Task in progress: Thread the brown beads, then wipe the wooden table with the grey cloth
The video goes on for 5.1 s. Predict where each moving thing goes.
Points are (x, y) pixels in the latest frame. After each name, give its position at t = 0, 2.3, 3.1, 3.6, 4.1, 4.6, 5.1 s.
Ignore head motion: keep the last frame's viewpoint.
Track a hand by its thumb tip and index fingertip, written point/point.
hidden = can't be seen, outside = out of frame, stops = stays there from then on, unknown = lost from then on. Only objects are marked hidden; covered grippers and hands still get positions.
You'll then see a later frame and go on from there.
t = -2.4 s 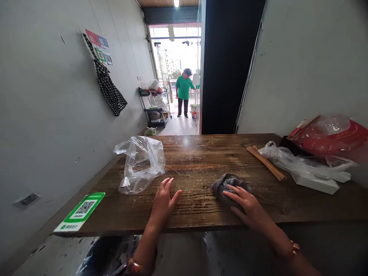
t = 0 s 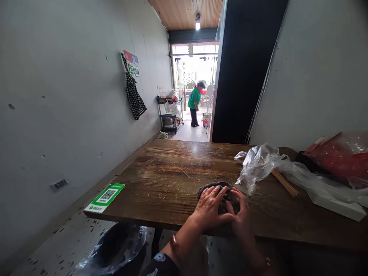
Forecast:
grey cloth: (219, 197) hidden (185, 193) (190, 204) (176, 196) (204, 192) (202, 193)
right hand: (229, 202)/(230, 193) (221, 203)/(217, 206) stops

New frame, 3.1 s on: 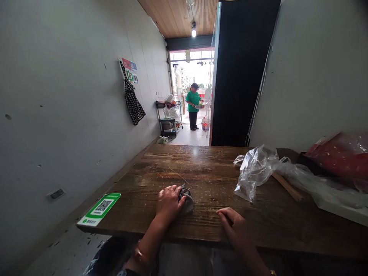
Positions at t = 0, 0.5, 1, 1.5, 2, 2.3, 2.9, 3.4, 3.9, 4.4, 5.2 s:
grey cloth: (183, 201) (189, 213) (174, 205) (203, 201) (202, 200) (202, 194) (196, 176) (190, 180) (196, 184) (201, 177) (201, 170)
left hand: (183, 196)/(182, 188) (185, 211)/(187, 203) (161, 193)/(165, 194) (198, 193)/(197, 181) (202, 210)/(199, 190) (199, 201)/(199, 184) (197, 178)/(194, 168) (204, 184)/(205, 173) (182, 159)/(183, 161) (179, 160)/(179, 163) (191, 164)/(191, 164)
right hand: (220, 213)/(216, 216) (219, 214)/(216, 217) (220, 215)/(217, 217) (221, 214)/(217, 216) (220, 214)/(217, 217) (219, 214)/(216, 218) (218, 209)/(215, 206) (201, 173)/(201, 165) (188, 207)/(181, 189) (200, 184)/(197, 178) (207, 167)/(204, 165)

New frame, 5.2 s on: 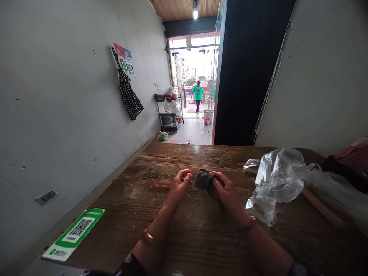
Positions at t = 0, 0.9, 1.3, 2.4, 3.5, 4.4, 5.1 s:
grey cloth: (205, 182) (165, 171) (193, 179) (225, 196) (240, 270) outside (297, 274)
left hand: (192, 175)/(192, 172) (169, 175)/(169, 163) (195, 188)/(203, 182) (211, 191)/(212, 175) (190, 210)/(191, 199) (140, 232)/(144, 223) (149, 230)/(150, 221)
right hand: (213, 179)/(209, 175) (220, 173)/(216, 168) (218, 174)/(215, 168) (207, 187)/(205, 172) outside/(226, 263) outside/(168, 267) (291, 270)/(284, 245)

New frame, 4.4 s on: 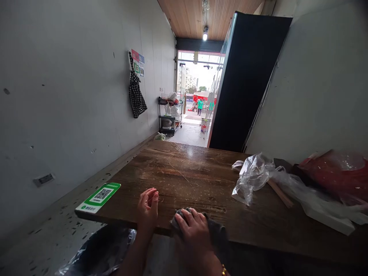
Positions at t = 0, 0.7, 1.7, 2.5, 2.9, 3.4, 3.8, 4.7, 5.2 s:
grey cloth: (201, 232) (258, 224) (198, 210) (183, 208) (186, 202) (136, 181) (177, 199) (176, 196) (183, 207)
left hand: (157, 193)/(157, 191) (162, 194)/(161, 191) (164, 198)/(164, 195) (186, 223)/(181, 192) (183, 216)/(188, 201) (143, 186)/(137, 177) (186, 212)/(181, 192) (178, 205)/(179, 192) (180, 215)/(183, 201)
right hand: (177, 230)/(175, 216) (254, 221)/(253, 209) (198, 231)/(192, 208) (214, 213)/(210, 200) (213, 213)/(209, 203) (212, 213)/(208, 205) (212, 213)/(208, 203) (221, 205)/(220, 194) (220, 207)/(219, 196)

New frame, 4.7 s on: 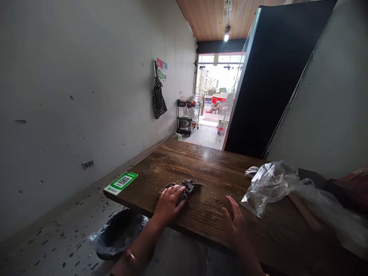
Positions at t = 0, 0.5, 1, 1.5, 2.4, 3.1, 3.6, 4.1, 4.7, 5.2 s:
grey cloth: (182, 192) (187, 203) (203, 210) (222, 199) (201, 170) (170, 169) (173, 183) (178, 206) (194, 189) (185, 221)
left hand: (183, 200)/(185, 188) (183, 210)/(187, 198) (200, 220)/(201, 198) (178, 197)/(177, 183) (169, 198)/(169, 187) (168, 193)/(163, 176) (162, 189)/(161, 176) (160, 184)/(158, 177) stops
right hand: (225, 209)/(226, 197) (223, 210)/(225, 199) (204, 227)/(213, 199) (220, 211)/(222, 190) (195, 176)/(196, 167) (162, 181)/(163, 168) (164, 213)/(162, 189) (177, 206)/(169, 193) (191, 215)/(185, 190) (185, 228)/(181, 217)

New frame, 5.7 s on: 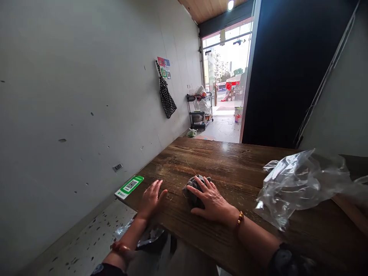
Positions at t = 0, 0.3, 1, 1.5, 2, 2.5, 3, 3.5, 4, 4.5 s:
grey cloth: (197, 191) (195, 190) (207, 222) (267, 255) (202, 224) (202, 203) (201, 204) (207, 205) (195, 215) (172, 198)
left hand: (165, 190)/(163, 182) (166, 192)/(163, 182) (166, 193)/(162, 182) (166, 194)/(163, 183) (166, 194)/(163, 184) (166, 193)/(163, 183) (178, 193)/(177, 182) (211, 211)/(211, 194) (191, 225)/(195, 208) (168, 192)/(173, 183)
right hand: (194, 214)/(188, 187) (195, 212)/(188, 192) (210, 247)/(200, 229) (266, 267)/(265, 247) (207, 228)/(206, 214) (208, 222)/(206, 205) (206, 224)/(205, 207) (209, 225)/(211, 200) (204, 226)/(209, 202) (205, 225)/(210, 203)

